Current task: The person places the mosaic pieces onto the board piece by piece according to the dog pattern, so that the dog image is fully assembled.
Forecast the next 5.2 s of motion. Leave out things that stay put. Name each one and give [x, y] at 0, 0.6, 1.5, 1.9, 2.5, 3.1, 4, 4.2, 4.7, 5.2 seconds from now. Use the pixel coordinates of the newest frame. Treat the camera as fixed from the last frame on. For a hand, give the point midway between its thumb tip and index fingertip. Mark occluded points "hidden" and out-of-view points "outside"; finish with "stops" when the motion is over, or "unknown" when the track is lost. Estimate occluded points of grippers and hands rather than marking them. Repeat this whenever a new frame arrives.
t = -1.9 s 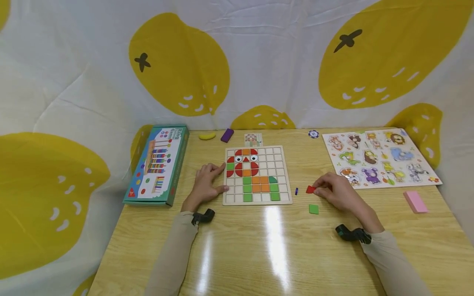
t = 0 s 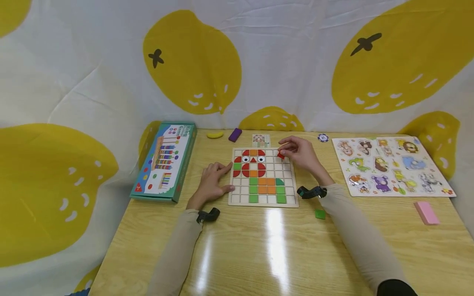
red quarter-circle mosaic piece: [281, 155] [270, 159] stops
green square mosaic piece: [320, 214] [320, 214] [320, 214] [319, 215] [311, 187] [273, 166] stops
red quarter-circle mosaic piece: hidden [335, 193] [335, 193] [335, 193] [335, 193] [335, 193] [336, 192] [336, 192] [326, 190] [312, 177]
right hand: [281, 148] [271, 156] [312, 192] [317, 217] [311, 183] [273, 166] [312, 174] [333, 190] [327, 191] [314, 178]

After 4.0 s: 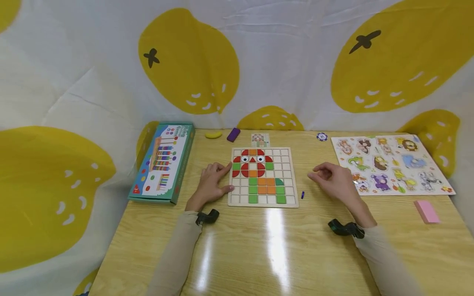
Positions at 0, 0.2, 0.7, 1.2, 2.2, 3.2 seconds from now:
red quarter-circle mosaic piece: [335, 192] [336, 192] [326, 190] [312, 177] [269, 172] [269, 173]
right hand: [312, 174] [333, 190] [327, 190] [314, 178] [271, 173] [303, 194]

